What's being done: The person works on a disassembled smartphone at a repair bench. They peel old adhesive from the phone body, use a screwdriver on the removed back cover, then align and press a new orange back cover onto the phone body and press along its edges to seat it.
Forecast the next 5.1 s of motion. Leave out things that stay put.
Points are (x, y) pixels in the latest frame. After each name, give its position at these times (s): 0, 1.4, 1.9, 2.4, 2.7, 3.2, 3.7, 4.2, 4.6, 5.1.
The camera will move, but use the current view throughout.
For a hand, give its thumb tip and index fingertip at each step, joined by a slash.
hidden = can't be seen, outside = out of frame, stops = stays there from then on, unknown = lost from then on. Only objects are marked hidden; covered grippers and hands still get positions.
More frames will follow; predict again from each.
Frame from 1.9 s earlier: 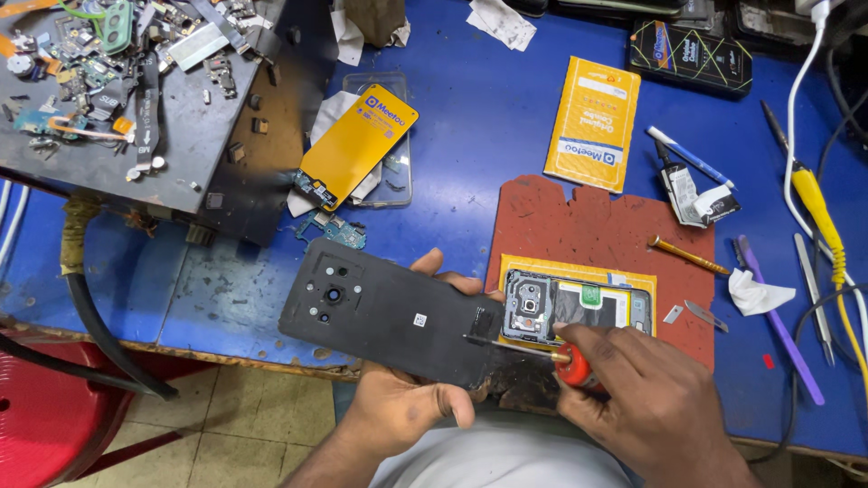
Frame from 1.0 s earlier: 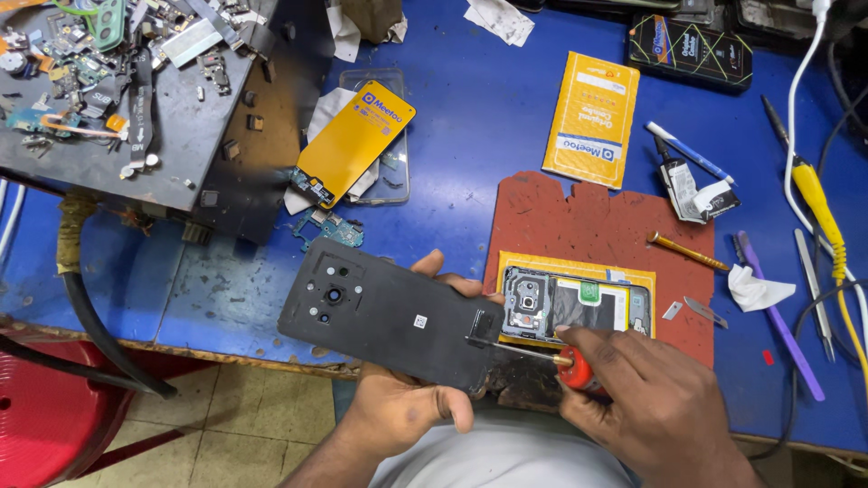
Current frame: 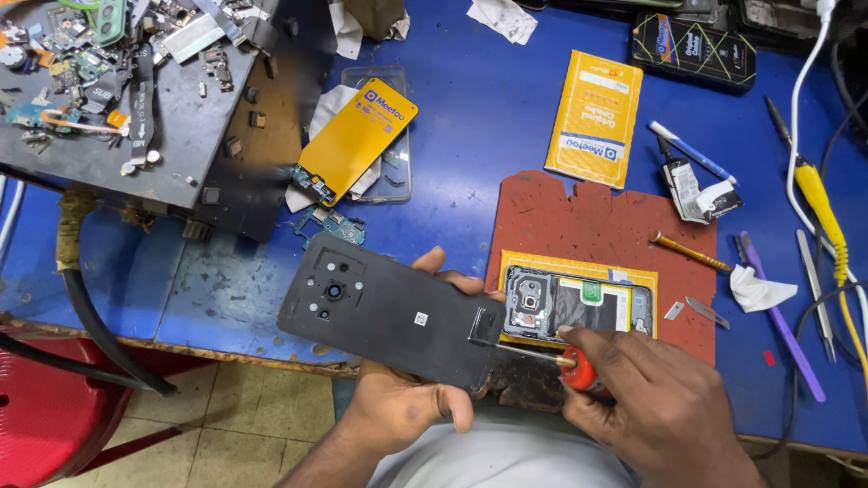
red electric screwdriver tool: (585, 371) (576, 380) (574, 382) (575, 388) (572, 390) (570, 393) (567, 386) (565, 390) (563, 395) (558, 400)
left hand: (462, 427)/(432, 257) (460, 407)/(415, 250) (459, 411)/(416, 251) (458, 407)/(416, 251) (457, 408)/(414, 252) (460, 407)/(416, 253) (463, 410)/(419, 255) (461, 411)/(417, 255) (457, 407)/(414, 252) (454, 403)/(409, 251)
right hand: (574, 390)/(577, 332) (570, 401)/(567, 334) (568, 404)/(568, 337) (575, 407)/(570, 341) (575, 407)/(568, 345) (569, 409)/(563, 343) (565, 403)/(558, 336) (564, 405)/(558, 340) (562, 410)/(557, 350) (556, 420)/(550, 356)

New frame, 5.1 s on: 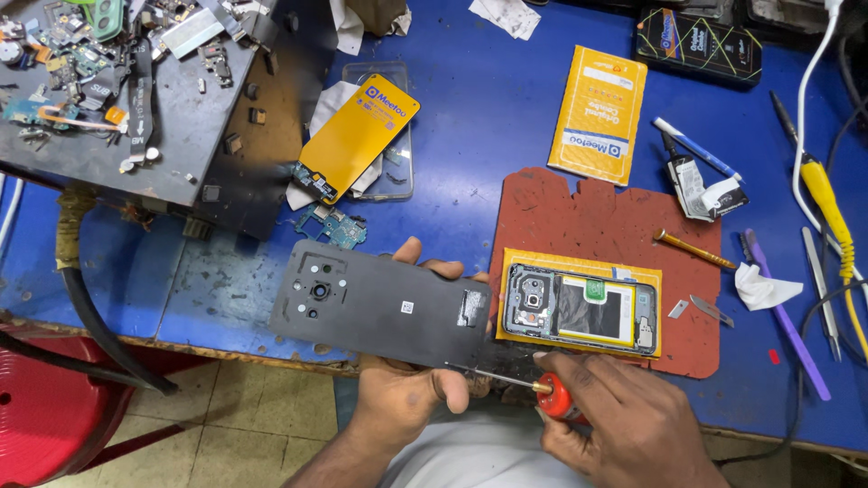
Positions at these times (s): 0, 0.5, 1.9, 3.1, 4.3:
left hand: (456, 403)/(411, 250) (468, 402)/(392, 250) (462, 409)/(410, 249) stops
right hand: (559, 419)/(553, 355) (546, 423)/(541, 356) (567, 410)/(567, 343) (570, 417)/(561, 353) (570, 414)/(568, 348)

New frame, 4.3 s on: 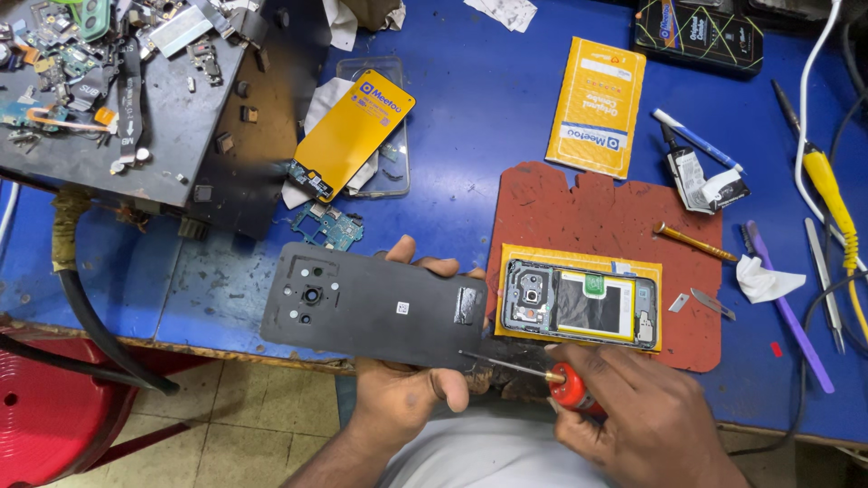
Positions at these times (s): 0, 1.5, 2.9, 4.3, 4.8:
phone back cover, orange outside and black inside: (376, 308) (382, 313) (392, 315) (388, 296) (522, 299)
red electric screwdriver tool: (575, 389) (587, 378) (570, 402) (684, 246) (734, 224)
left hand: (457, 401)/(405, 245) (462, 421)/(416, 256) (476, 420)/(433, 253) (415, 305)/(410, 281) (504, 327)/(463, 236)
right hand: (571, 409)/(567, 343) (578, 397)/(576, 332) (567, 420)/(559, 362) (658, 262)/(685, 203) (589, 333)/(566, 261)

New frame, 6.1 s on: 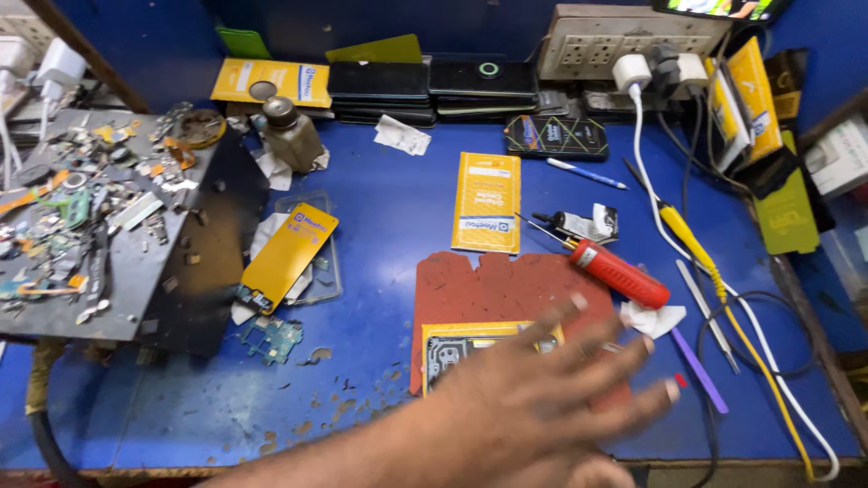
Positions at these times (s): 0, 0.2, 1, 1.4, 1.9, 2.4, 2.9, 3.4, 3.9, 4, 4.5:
phone back cover, orange outside and black inside: hidden hidden (524, 359) (505, 363) (513, 373) (512, 373) (510, 370) (509, 370) (504, 368) (502, 370) (497, 373)
left hand: (626, 456)/(660, 366) (457, 224)/(465, 171) (404, 384)/(408, 367) (424, 414)/(434, 380) (439, 429)/(450, 396) (460, 419)/(455, 358) (461, 411)/(445, 334) (457, 404)/(444, 330) (475, 404)/(468, 322) (493, 401)/(486, 320) (499, 404)/(495, 322)
right hand: (578, 412)/(491, 378) (592, 431)/(510, 387) (545, 413)/(503, 374) (523, 420)/(485, 380) (554, 449)/(502, 394) (539, 431)/(499, 395) (540, 424)/(497, 393) (567, 420)/(539, 389) (557, 415)/(540, 392) (555, 413)/(537, 391) (596, 419)/(583, 382)

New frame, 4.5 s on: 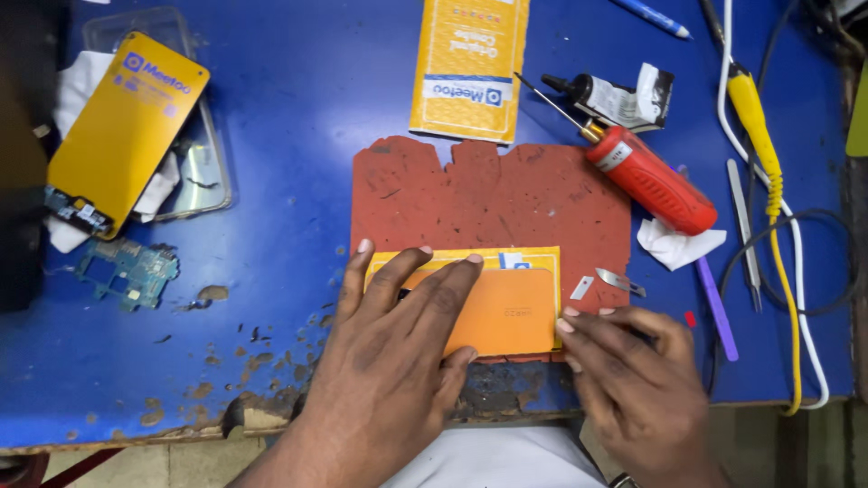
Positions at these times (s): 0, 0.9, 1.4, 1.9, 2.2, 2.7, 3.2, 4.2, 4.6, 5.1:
phone back cover, orange outside and black inside: (464, 313) (451, 312) (453, 311) (452, 313) (456, 312) (455, 311) (466, 313) (482, 308) (491, 300) (483, 305)
left hand: (464, 358)/(468, 261) (507, 357)/(518, 261) (509, 359)/(520, 257) (507, 359)/(518, 254) (509, 358)/(518, 259) (501, 357)/(500, 253) (407, 361)/(395, 252) (410, 354)/(380, 324) (392, 380)/(373, 363) (401, 377)/(388, 332)
right hand: (575, 360)/(569, 323) (558, 382)/(548, 329) (562, 391)/(550, 350) (554, 386)/(549, 347) (534, 366)/(550, 345) (526, 361)/(559, 337) (537, 359)/(569, 325) (547, 351)/(530, 258) (548, 348)/(532, 256) (538, 352)/(532, 253)

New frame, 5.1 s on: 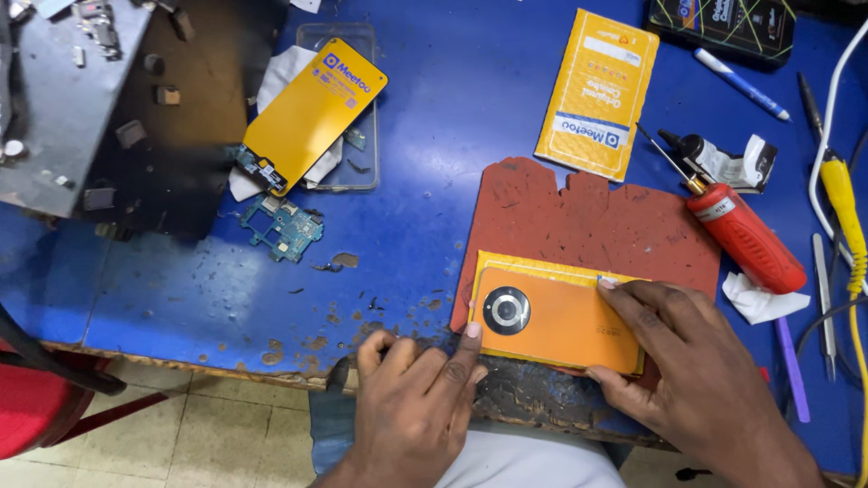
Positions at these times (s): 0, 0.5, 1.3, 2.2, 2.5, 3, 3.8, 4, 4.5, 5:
phone back cover, orange outside and black inside: (559, 321) (558, 324) (559, 325) (540, 329) (549, 325) (550, 327) (540, 322) (533, 321) stops
left hand: (474, 373)/(473, 326) (457, 389)/(471, 327) (445, 387)/(462, 348) (434, 380)/(454, 347) (469, 361)/(455, 355) (494, 359)/(491, 326) (546, 369)/(549, 322) (542, 366)/(546, 322) stops
right hand: (598, 379)/(610, 284) (597, 382)/(606, 287) (598, 385)/(605, 295) (577, 387)/(591, 295) (587, 382)/(597, 295) (583, 386)/(593, 298) (637, 381)/(663, 340) (639, 396)/(650, 374) (625, 402)/(638, 397) (624, 413)/(643, 410)

